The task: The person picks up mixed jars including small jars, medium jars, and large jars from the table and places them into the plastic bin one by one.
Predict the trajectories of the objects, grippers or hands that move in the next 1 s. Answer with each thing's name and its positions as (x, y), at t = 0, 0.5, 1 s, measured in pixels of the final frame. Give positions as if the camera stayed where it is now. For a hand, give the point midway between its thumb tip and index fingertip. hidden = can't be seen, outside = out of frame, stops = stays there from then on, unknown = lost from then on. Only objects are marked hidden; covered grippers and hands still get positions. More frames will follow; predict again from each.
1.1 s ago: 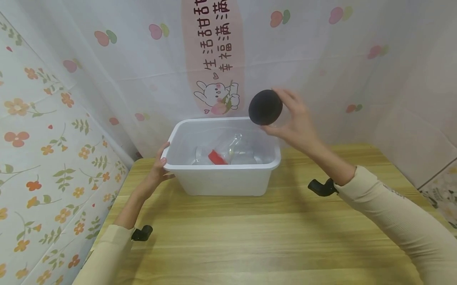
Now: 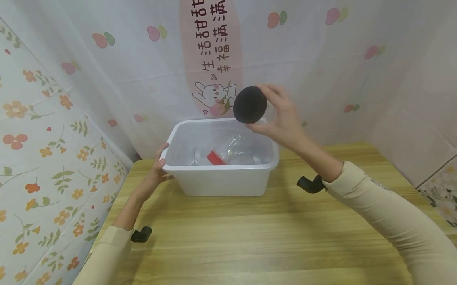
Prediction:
clear jar with black lid: (251, 106) (242, 113) (238, 120)
right hand: (252, 106) (243, 113) (239, 120)

